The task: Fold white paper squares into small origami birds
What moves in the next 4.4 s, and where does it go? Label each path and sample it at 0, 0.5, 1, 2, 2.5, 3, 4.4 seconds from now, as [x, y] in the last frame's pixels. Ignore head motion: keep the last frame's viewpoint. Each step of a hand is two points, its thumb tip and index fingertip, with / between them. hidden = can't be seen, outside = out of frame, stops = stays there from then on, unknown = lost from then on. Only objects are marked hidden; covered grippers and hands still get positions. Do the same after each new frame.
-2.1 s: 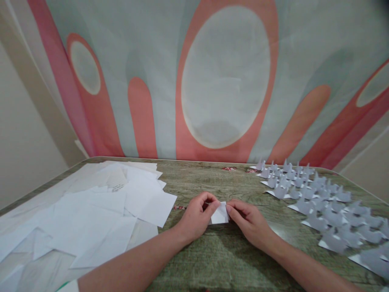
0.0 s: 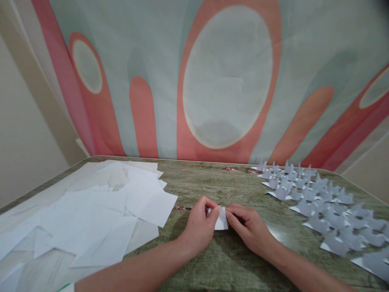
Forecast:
small folded white paper: [221, 219] [221, 219] [226, 208] [225, 210] [226, 210] [226, 210] [227, 214]
left hand: [219, 208]/[217, 211] [220, 208]/[219, 211] [221, 202]/[222, 197] [219, 203]/[221, 204] [219, 203]/[221, 205] [219, 202]/[222, 206] [224, 207]/[227, 211]
right hand: [225, 214]/[227, 228] [225, 215]/[226, 225] [236, 205]/[234, 211] [236, 205]/[238, 197] [235, 206]/[237, 201] [233, 206]/[235, 205] [234, 209]/[235, 212]

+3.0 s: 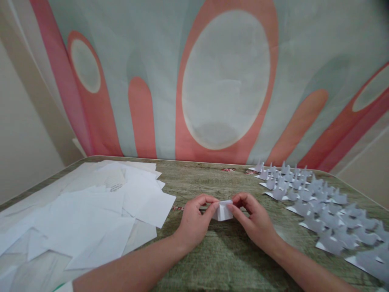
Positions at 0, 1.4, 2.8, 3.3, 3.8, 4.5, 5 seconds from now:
small folded white paper: [224, 210] [225, 214] [219, 211] [219, 212] [220, 218] [221, 222] [223, 225]
left hand: [217, 203]/[221, 206] [222, 208]/[225, 211] [217, 201]/[215, 206] [218, 202]/[215, 207] [220, 204]/[217, 209] [223, 205]/[226, 200] [224, 209]/[223, 206]
right hand: [231, 207]/[233, 205] [232, 209]/[233, 212] [228, 213]/[227, 208] [229, 208]/[230, 215] [230, 207]/[231, 213] [231, 211]/[232, 216] [230, 212]/[231, 216]

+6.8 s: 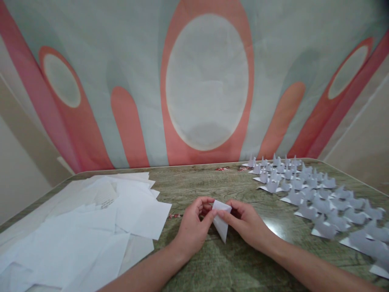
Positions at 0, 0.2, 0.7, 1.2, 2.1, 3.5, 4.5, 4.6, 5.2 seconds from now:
small folded white paper: [221, 219] [221, 220] [220, 219] [220, 205] [220, 206] [219, 211] [222, 221] [222, 221] [220, 224]
left hand: [216, 211]/[215, 203] [216, 211]/[215, 202] [216, 210]/[214, 201] [212, 206]/[212, 199] [215, 210]/[216, 206] [217, 213]/[216, 215] [214, 209]/[218, 214] stops
right hand: [219, 212]/[223, 219] [220, 212]/[223, 220] [223, 207]/[225, 221] [229, 198]/[225, 200] [225, 212]/[225, 215] [226, 215]/[219, 212] [222, 210]/[219, 213] [223, 210]/[219, 213] [221, 213]/[221, 220]

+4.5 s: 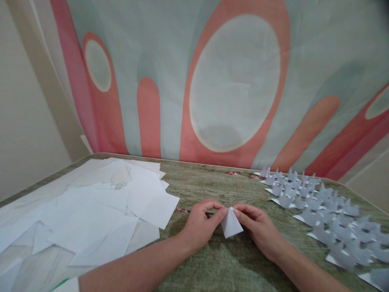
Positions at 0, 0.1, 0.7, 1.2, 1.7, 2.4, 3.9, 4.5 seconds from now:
small folded white paper: [232, 223] [232, 223] [229, 226] [229, 228] [229, 230] [226, 229] [230, 225] [232, 228]
left hand: [225, 210]/[228, 216] [226, 210]/[227, 216] [226, 210]/[227, 214] [226, 211]/[228, 216] [229, 215]/[230, 216] [228, 216]/[230, 218] [228, 216]/[229, 219] [231, 219]/[228, 217]
right hand: [234, 212]/[228, 215] [234, 213]/[228, 215] [233, 215]/[231, 223] [232, 215]/[231, 224] [233, 218]/[232, 225] [232, 220]/[231, 227] [232, 216]/[230, 222] [233, 215]/[232, 221]

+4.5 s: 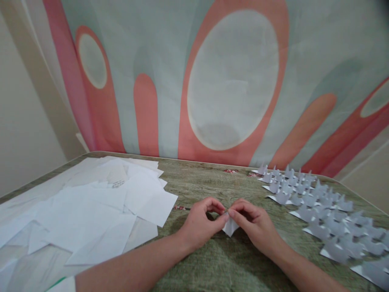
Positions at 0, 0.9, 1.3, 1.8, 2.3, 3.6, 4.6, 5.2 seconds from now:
small folded white paper: [230, 225] [233, 211] [232, 212] [233, 210] [231, 211] [234, 216] [230, 219] [229, 209]
left hand: [229, 217]/[226, 214] [228, 218]/[235, 214] [228, 218]/[235, 215] [233, 221]/[234, 221] [229, 213]/[222, 215] [232, 223]/[229, 236] [226, 210]/[223, 225] [223, 205]/[223, 217]
right hand: [231, 212]/[230, 218] [237, 203]/[231, 206] [232, 209]/[225, 209] [233, 207]/[227, 208] [231, 207]/[227, 213] [232, 210]/[231, 217] [230, 210]/[232, 225] [228, 214]/[225, 219]

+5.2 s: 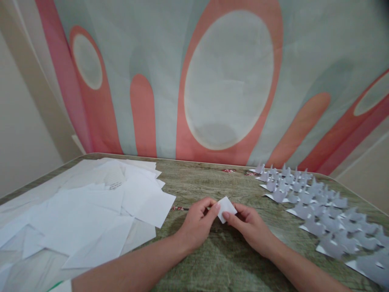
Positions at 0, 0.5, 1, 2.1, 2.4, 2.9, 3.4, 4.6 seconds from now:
small folded white paper: [226, 208] [222, 209] [221, 203] [225, 207] [224, 206] [223, 209] [223, 212] [228, 236]
left hand: [220, 204]/[220, 216] [219, 202]/[220, 208] [218, 205]/[217, 204] [210, 209]/[220, 214] [216, 207]/[219, 200] [219, 203]/[218, 202] [218, 203]/[215, 193] [223, 224]/[219, 208]
right hand: [225, 214]/[222, 219] [222, 219]/[227, 224] [232, 207]/[227, 207] [235, 209]/[234, 202] [233, 207]/[234, 203] [236, 206]/[232, 202] [230, 207]/[226, 207] [241, 241]/[229, 240]

